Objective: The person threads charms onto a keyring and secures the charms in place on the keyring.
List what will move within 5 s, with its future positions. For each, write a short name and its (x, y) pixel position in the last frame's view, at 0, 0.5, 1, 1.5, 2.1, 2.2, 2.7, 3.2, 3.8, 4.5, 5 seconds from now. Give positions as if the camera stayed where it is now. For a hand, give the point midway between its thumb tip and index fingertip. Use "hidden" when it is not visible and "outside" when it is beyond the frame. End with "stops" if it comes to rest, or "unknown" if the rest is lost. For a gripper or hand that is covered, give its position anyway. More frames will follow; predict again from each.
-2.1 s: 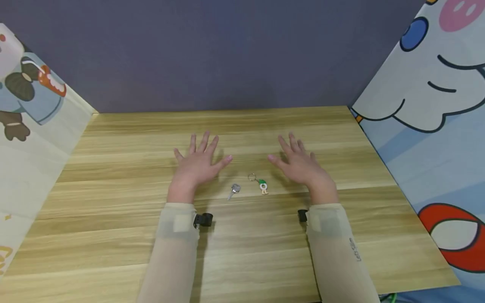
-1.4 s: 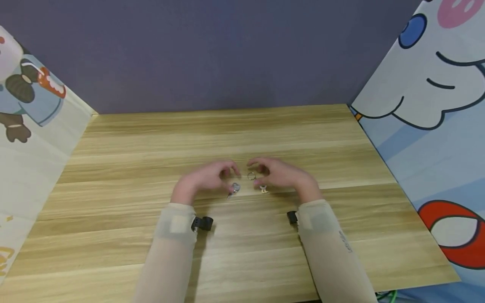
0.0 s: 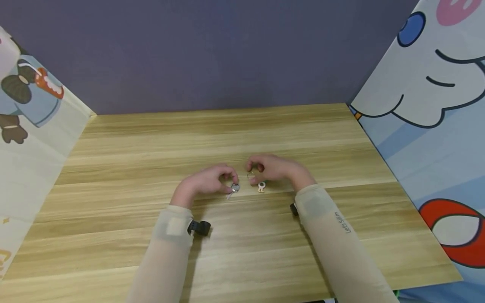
small silver key: (234, 189) (234, 189) (234, 189) (235, 190) (237, 189) (236, 190) (230, 176) (241, 161) (244, 170) (243, 171) (247, 171)
keyring with green and white charm: (261, 184) (261, 184) (261, 184) (261, 184) (264, 187) (264, 187) (254, 174) (261, 164) (259, 163) (252, 161) (255, 165)
left hand: (236, 189) (236, 190) (235, 191) (236, 191) (236, 192) (235, 192) (233, 175) (238, 159) (242, 164) (240, 166) (249, 168)
right hand: (250, 178) (255, 173) (254, 174) (254, 178) (261, 183) (263, 183) (260, 169) (257, 152) (253, 156) (254, 162) (252, 168)

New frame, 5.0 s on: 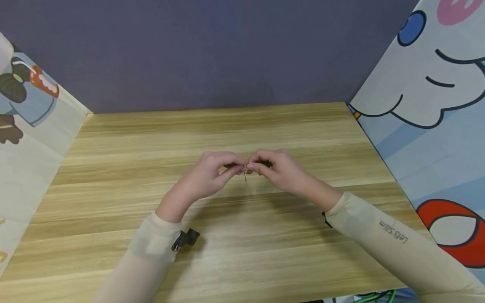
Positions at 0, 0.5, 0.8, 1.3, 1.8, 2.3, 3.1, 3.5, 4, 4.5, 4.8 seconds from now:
small silver key: (246, 173) (244, 176) (245, 177) (253, 185) (256, 173) (256, 168) (253, 176) (255, 178) (253, 175) (251, 171) (251, 179)
keyring with green and white charm: (253, 166) (250, 168) (251, 169) (252, 174) (258, 167) (258, 163) (257, 170) (259, 170) (267, 169) (268, 168) (271, 165)
left hand: (247, 170) (242, 169) (243, 171) (244, 174) (253, 176) (254, 171) (252, 172) (252, 172) (254, 168) (254, 165) (258, 171)
right hand: (250, 169) (251, 170) (251, 173) (253, 178) (258, 167) (258, 161) (256, 176) (256, 174) (254, 171) stops

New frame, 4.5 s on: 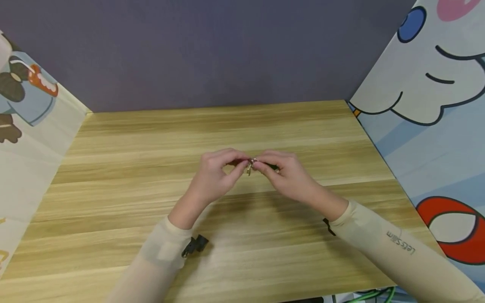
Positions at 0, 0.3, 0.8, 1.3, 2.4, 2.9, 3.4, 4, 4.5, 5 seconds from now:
small silver key: (249, 169) (250, 177) (254, 176) hidden (248, 167) (247, 169) (244, 172) (245, 172) (248, 167) (257, 162)
keyring with green and white charm: (266, 166) (269, 163) (270, 165) (271, 166) (269, 161) (265, 162) (263, 166) (266, 167) (271, 161) (277, 157)
right hand: (254, 167) (253, 167) (254, 168) (253, 169) (252, 161) (249, 163) (248, 164) (249, 164) (252, 158) (260, 153)

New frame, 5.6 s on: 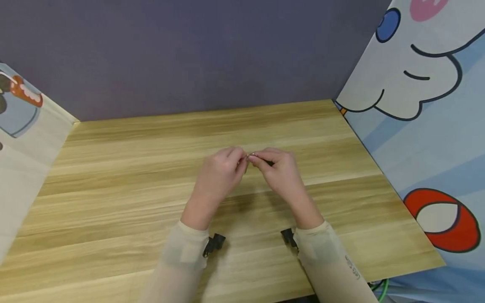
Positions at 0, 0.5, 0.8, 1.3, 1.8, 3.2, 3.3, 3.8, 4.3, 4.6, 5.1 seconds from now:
small silver key: (244, 165) (244, 168) (243, 166) (246, 165) (250, 164) (237, 159) (238, 164) (235, 163) (236, 168) (235, 166) (223, 176)
keyring with green and white charm: (268, 162) (264, 161) (263, 161) (265, 160) (266, 159) (261, 159) (261, 159) (261, 160) (262, 160) (262, 167) (255, 175)
left hand: (246, 159) (241, 159) (240, 158) (241, 156) (247, 154) (238, 155) (237, 155) (237, 154) (237, 154) (239, 162) (234, 178)
right hand: (251, 158) (248, 159) (246, 157) (248, 156) (250, 155) (245, 157) (245, 157) (245, 160) (249, 164) (251, 170) (253, 180)

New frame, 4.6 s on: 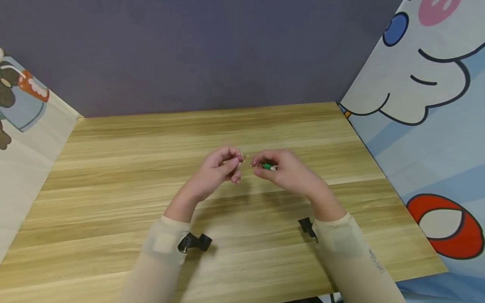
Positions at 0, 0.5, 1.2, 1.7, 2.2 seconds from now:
small silver key: (239, 165) (227, 174) (223, 171) (221, 166) (220, 167)
keyring with green and white charm: (266, 167) (259, 175) (253, 168) (249, 163) (249, 165)
left hand: (243, 161) (237, 177) (228, 173) (226, 170) (226, 170)
right hand: (255, 169) (256, 179) (254, 171) (250, 166) (251, 168)

